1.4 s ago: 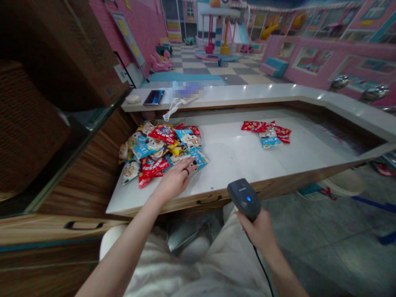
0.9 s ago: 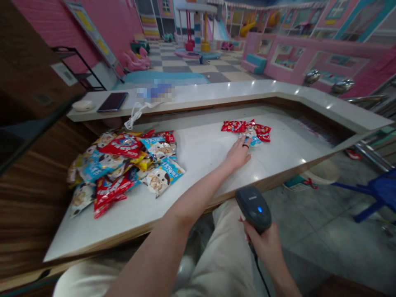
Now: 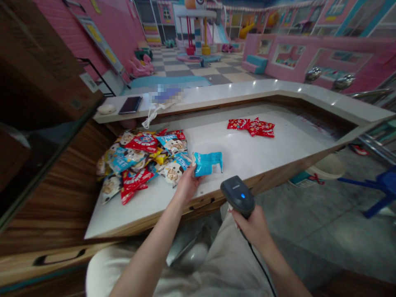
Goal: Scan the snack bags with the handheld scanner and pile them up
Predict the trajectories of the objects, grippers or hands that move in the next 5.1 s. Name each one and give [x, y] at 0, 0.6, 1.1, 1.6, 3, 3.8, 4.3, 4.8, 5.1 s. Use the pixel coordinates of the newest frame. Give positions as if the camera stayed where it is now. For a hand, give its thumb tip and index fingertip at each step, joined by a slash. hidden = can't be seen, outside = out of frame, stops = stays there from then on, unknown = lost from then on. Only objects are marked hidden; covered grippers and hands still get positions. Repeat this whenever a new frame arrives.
black handheld barcode scanner: [238, 197] [228, 200] [234, 202] [239, 198] [245, 195] [227, 201] [242, 198] [260, 189] [271, 184]
blue and white snack bag: [208, 163] [200, 167] [181, 161] [177, 163] [174, 169] stops
red snack bag: [238, 125] [238, 125] [238, 125] [238, 125] [214, 155] [206, 161] [207, 144] [197, 152] [197, 152]
left hand: [196, 164]/[197, 161] [186, 167]/[188, 166] [177, 172]/[176, 159] [181, 165]/[177, 151] [206, 155]/[212, 155] [194, 164]/[201, 163] [208, 154]/[206, 148] [248, 143]/[248, 131] [266, 134]/[269, 121]
right hand: [231, 208]/[230, 213] [222, 213]/[223, 217] [227, 214]/[228, 219] [231, 209]/[233, 217] [238, 206]/[238, 212] [224, 215]/[223, 216] [235, 210]/[236, 215] [252, 196]/[251, 201] [264, 189]/[262, 197]

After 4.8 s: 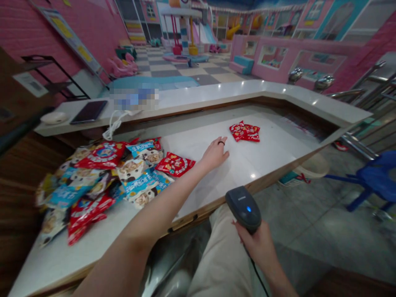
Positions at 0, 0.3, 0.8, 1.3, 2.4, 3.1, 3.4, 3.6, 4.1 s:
black handheld barcode scanner: [244, 210] [257, 201] [249, 210] [233, 228] [210, 234] [218, 234] [228, 232] [239, 229] [229, 233]
red snack bag: [238, 130] [237, 128] [221, 149] [194, 179] [185, 195] [114, 167] stops
red snack bag: [251, 134] [253, 132] [240, 153] [230, 166] [230, 166] [230, 166] [230, 166] [233, 164] hidden
left hand: [230, 154]/[231, 140] [252, 140]/[254, 126] [235, 164]/[239, 158] [183, 178]/[181, 166] [172, 196]/[174, 184] [135, 172]/[133, 157] [197, 180]/[199, 161] [237, 180]/[240, 163] unknown
right hand: [235, 221]/[234, 226] [249, 209]/[247, 217] [241, 222]/[242, 230] [223, 246]/[224, 252] [203, 256]/[203, 255] [208, 255]/[210, 258] [217, 249]/[221, 258] [228, 248]/[231, 257] [219, 254]/[222, 263]

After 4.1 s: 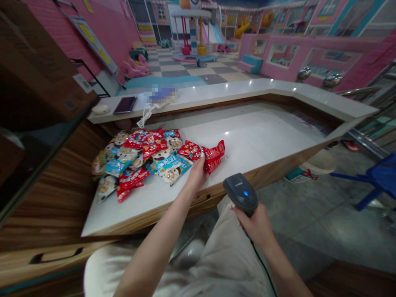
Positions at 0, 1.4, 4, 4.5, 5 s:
black handheld barcode scanner: [241, 194] [230, 198] [288, 253] [294, 227] [288, 206]
red snack bag: hidden [150, 143] hidden hidden [140, 149]
right hand: [233, 206]/[235, 214] [221, 211]/[224, 217] [283, 264]/[282, 263] [291, 237]/[291, 236] [280, 214]/[280, 219]

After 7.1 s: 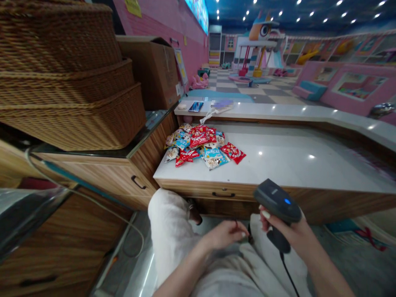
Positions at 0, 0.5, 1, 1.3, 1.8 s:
black handheld barcode scanner: [278, 206] [249, 194] [244, 186] [242, 189] [236, 191]
red snack bag: [198, 137] [199, 135] [189, 145] [208, 170] [209, 170]
left hand: [244, 235]/[249, 234] [205, 145]/[202, 133] [183, 144]/[187, 141] [197, 165]/[205, 164] [209, 168]/[209, 167]
right hand: [265, 214]/[261, 214] [239, 202]/[243, 215] [236, 194]/[238, 203] [234, 199]/[234, 201] [230, 200]/[230, 200]

